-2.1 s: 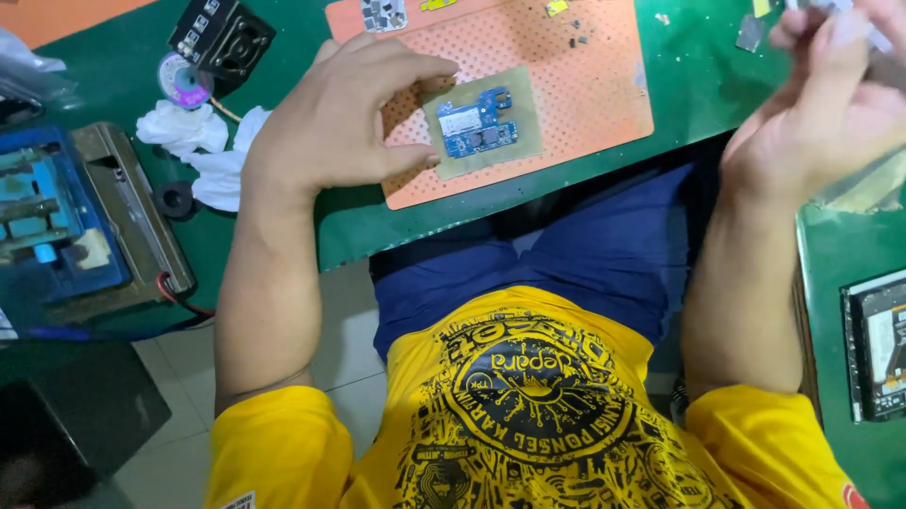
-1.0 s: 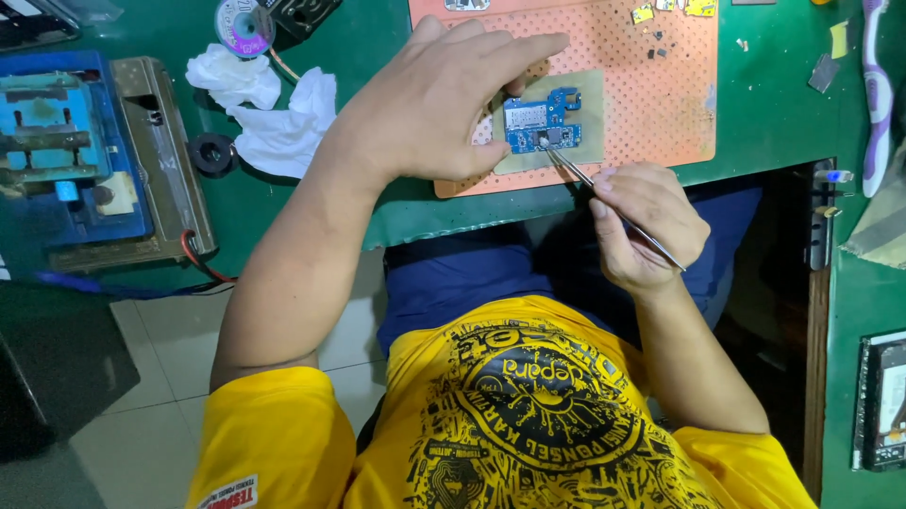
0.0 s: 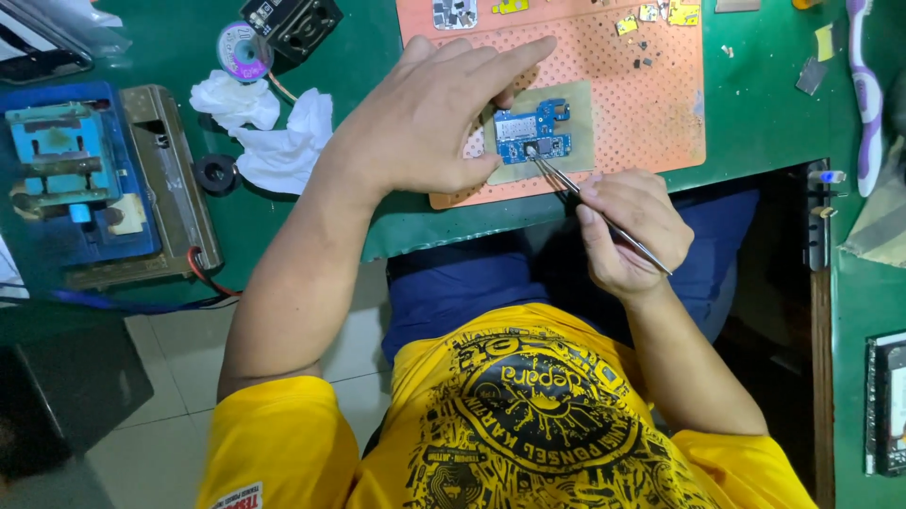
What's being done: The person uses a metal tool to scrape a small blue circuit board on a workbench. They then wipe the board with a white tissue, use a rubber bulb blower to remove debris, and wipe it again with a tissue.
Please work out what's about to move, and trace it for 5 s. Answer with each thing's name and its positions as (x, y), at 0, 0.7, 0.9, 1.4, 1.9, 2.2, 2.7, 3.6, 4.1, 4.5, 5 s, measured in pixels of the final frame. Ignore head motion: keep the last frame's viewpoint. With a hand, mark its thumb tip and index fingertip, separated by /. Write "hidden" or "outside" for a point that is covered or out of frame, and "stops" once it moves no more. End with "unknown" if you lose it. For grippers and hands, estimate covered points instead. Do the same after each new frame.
metal tweezers: (603, 215) (610, 213) (612, 216) (615, 224) (579, 221) (580, 218) (588, 217) (588, 228) (578, 226) (573, 222) (592, 222)
tiny white cotton wad: (531, 150) (543, 141) (545, 143) (554, 151) (532, 147) (536, 141) (547, 137) (540, 148) (535, 149) (531, 142) (544, 141)
right hand: (582, 203)/(583, 196) (590, 200)/(591, 190) (591, 207)/(593, 198) (601, 218)/(602, 208) (564, 211)/(567, 207) (568, 205)/(570, 204) (573, 208)/(575, 205) (577, 230)/(577, 208) (566, 223)/(565, 214) (563, 223)/(561, 208) (582, 220)/(582, 203)

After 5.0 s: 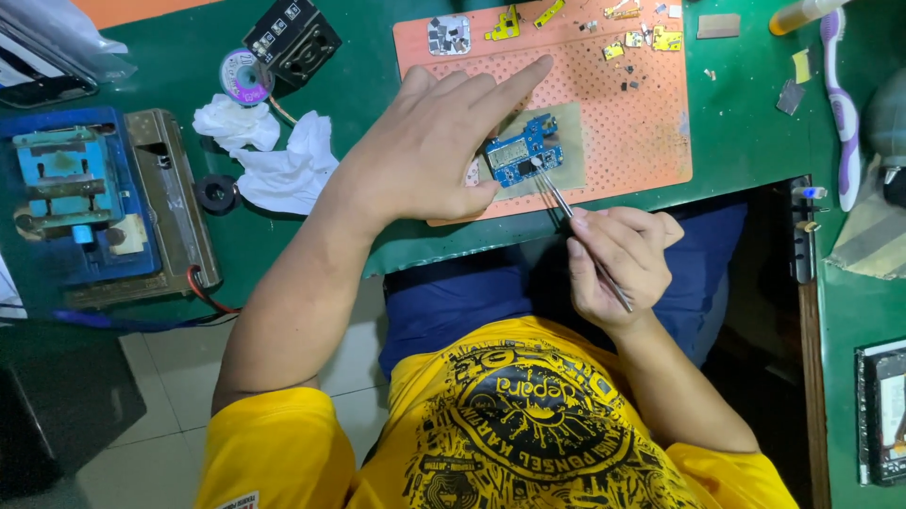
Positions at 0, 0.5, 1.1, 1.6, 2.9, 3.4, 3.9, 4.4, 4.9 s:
metal tweezers: (585, 239) (582, 235) (582, 224) (618, 236) (619, 221) (611, 230) (610, 233) (606, 233) (589, 231)
tiny white cotton wad: (537, 161) (531, 159) (539, 144) (561, 155) (557, 148) (552, 160) (539, 170) (535, 166) (523, 163)
left hand: (485, 185)/(543, 65) (504, 190)/(547, 58) (498, 181)/(552, 52) stops
right hand: (575, 237)/(575, 221) (570, 230)/(569, 214) (572, 221)/(569, 208) (604, 229)/(604, 217) (617, 213)/(607, 198) (613, 226)/(603, 212) (610, 230)/(598, 218) (602, 229)/(591, 215) (583, 227)/(577, 210)

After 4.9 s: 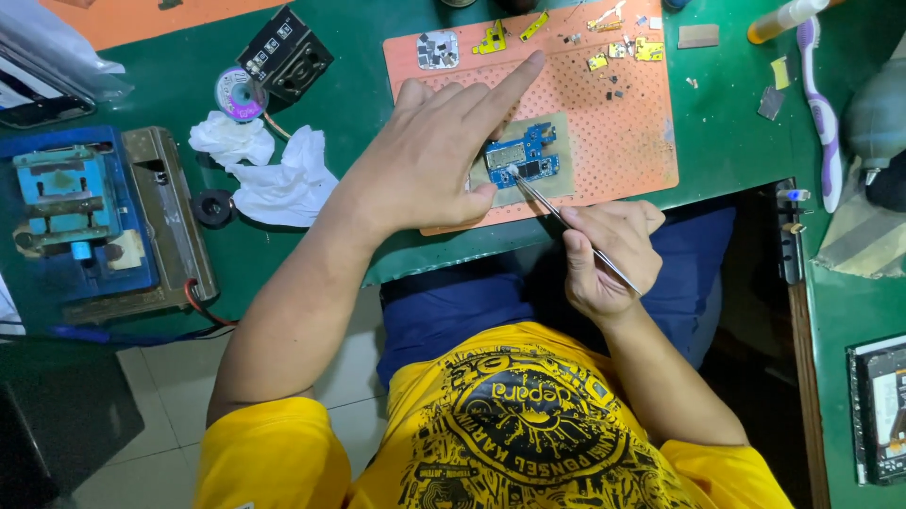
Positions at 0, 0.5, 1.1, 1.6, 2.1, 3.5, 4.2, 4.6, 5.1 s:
metal tweezers: (578, 236) (586, 231) (608, 222) (579, 221) (594, 227) (581, 235) (590, 236) (581, 242) (621, 251)
tiny white cotton wad: (512, 171) (517, 170) (529, 164) (529, 152) (534, 152) (531, 162) (535, 163) (532, 170) (570, 178)
right hand: (572, 232)/(566, 215) (582, 226)/(575, 210) (606, 210)/(594, 200) (571, 222)/(569, 204) (583, 223)/(587, 209) (570, 227)/(567, 212) (580, 239)/(578, 220) (570, 250)/(572, 235) (616, 257)/(617, 235)

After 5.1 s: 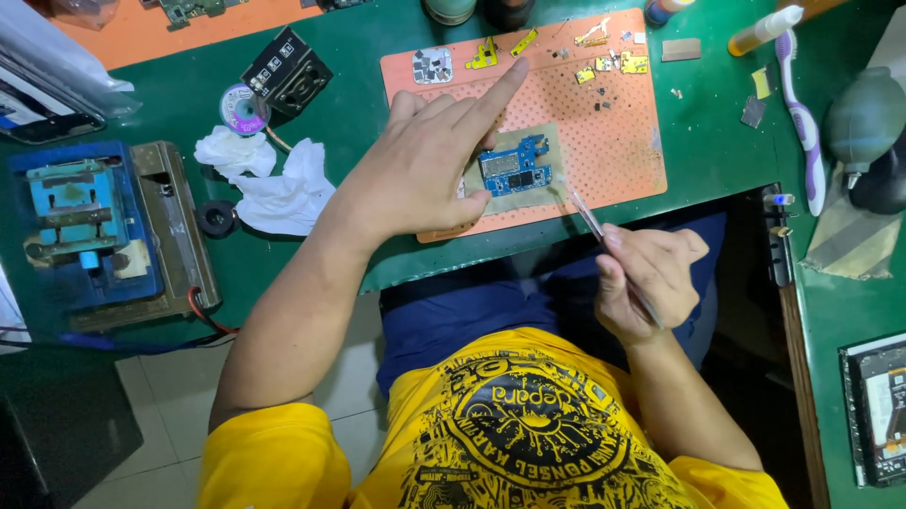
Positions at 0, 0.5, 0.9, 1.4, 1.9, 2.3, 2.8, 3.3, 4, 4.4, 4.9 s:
small blue circuit board: (514, 165) (516, 166) (516, 166) (516, 166) (516, 166) (532, 197) (587, 251) (574, 251) (571, 254) (571, 255) (580, 262)
metal tweezers: (610, 254) (772, 224) (775, 203) (748, 125) (750, 140) stops
large white tissue: (283, 194) (300, 205) (313, 213) (335, 242) (559, 296) (592, 273) (589, 245) (594, 264) (582, 261) stops
tiny white cotton wad: (561, 185) (735, 133) (717, 98) stops
left hand: (481, 194)/(521, 65) (433, 163)/(420, 49) (320, 217)/(311, 177) (282, 243)/(246, 208) (504, 222)/(503, 164) (512, 206)/(523, 125) (578, 287)/(528, 196) (608, 302)/(591, 281) (601, 300)/(593, 295) (602, 303)/(592, 286) (576, 305)/(585, 322)
right hand: (605, 259)/(606, 239) (773, 219)/(774, 204) (762, 189)/(779, 168) (686, 174)/(739, 124) (572, 295)/(574, 269) (611, 274)/(629, 264) (611, 279)/(619, 228) (610, 288)/(622, 238) (591, 287)/(604, 273) (594, 287)/(605, 268) (586, 280)/(607, 265)

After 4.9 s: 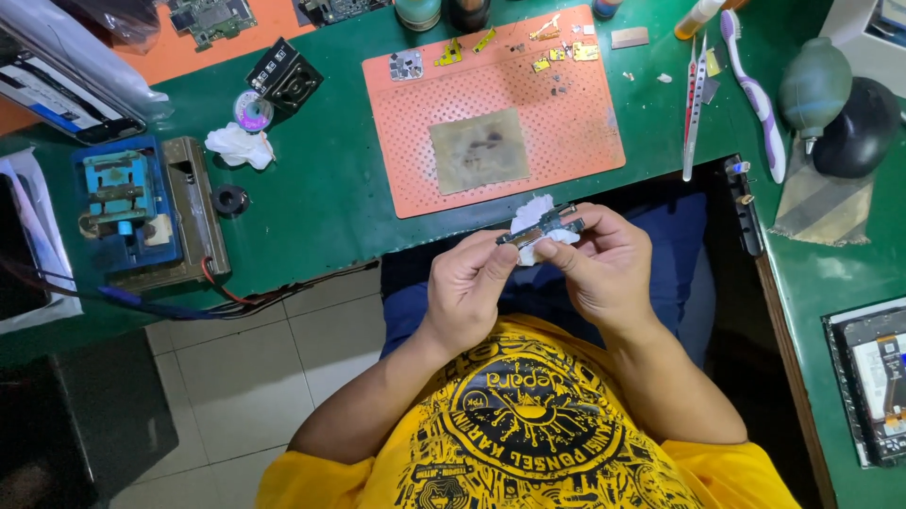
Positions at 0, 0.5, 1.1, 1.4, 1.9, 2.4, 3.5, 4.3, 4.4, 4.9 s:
small blue circuit board: (539, 228) (525, 225) (526, 206) (517, 214) (528, 222) (519, 216) (518, 201) (553, 229) stops
large white tissue: (537, 226) (541, 240) (557, 204) (556, 204) (530, 199) (559, 216) (741, 65) stops
green rubber bulb blower: (815, 89) (815, 89) (815, 89) (815, 89) (815, 89) (815, 89) (823, 69) (685, 217) (680, 227) (683, 212)
left hand: (509, 243)/(526, 264) (493, 231)/(495, 207) (504, 237)/(495, 215) (493, 236)/(487, 214) (506, 248)/(498, 226) (494, 233)/(485, 205) (519, 226)/(491, 156) (554, 254)/(535, 188) stops
right hand: (540, 239)/(560, 226) (537, 248)/(560, 193) (534, 236)/(531, 233) (547, 236)/(548, 230) (541, 229)/(580, 215) (564, 215)/(593, 196) (799, 70)/(872, 40) (770, 185)/(696, 195) (755, 190)/(690, 204) (784, 186)/(702, 172)

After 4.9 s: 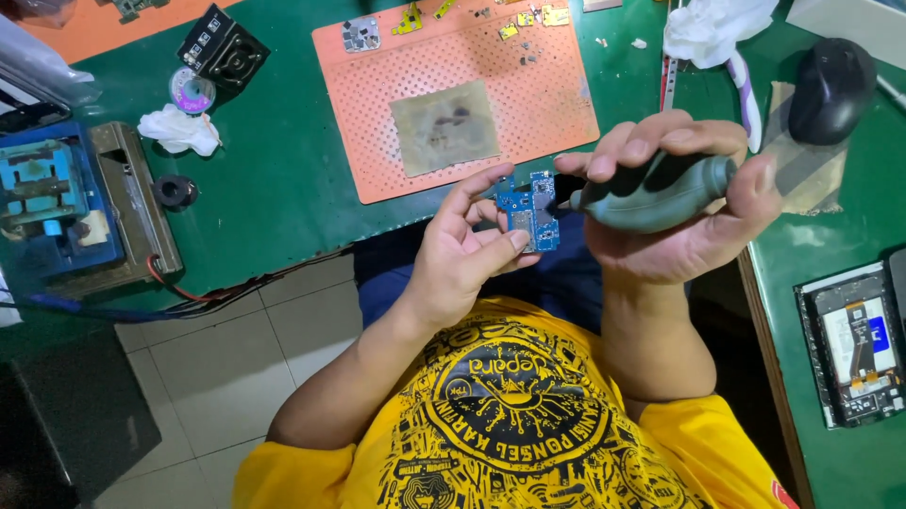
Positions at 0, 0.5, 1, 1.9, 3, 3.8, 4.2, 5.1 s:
small blue circuit board: (528, 212) (526, 212) (529, 210) (526, 206) (525, 209) (522, 210) (507, 194) (455, 97)
green rubber bulb blower: (654, 194) (665, 195) (645, 220) (656, 217) (643, 195) (594, 198) (716, 117) (770, 42)
left hand: (523, 238)/(504, 168) (522, 238)/(503, 168) (524, 236)/(506, 168) (522, 232)/(503, 164) (522, 237)/(502, 167) (524, 235)/(504, 167) (497, 220)/(466, 146) (305, 79)/outside
right hand: (761, 164)/(674, 150) (779, 157)/(689, 156) (723, 169)/(673, 200) (748, 164)/(682, 192) (739, 162)/(660, 159) (663, 173)/(598, 179) (783, 128)/(755, 86) (476, 115)/(472, 97)

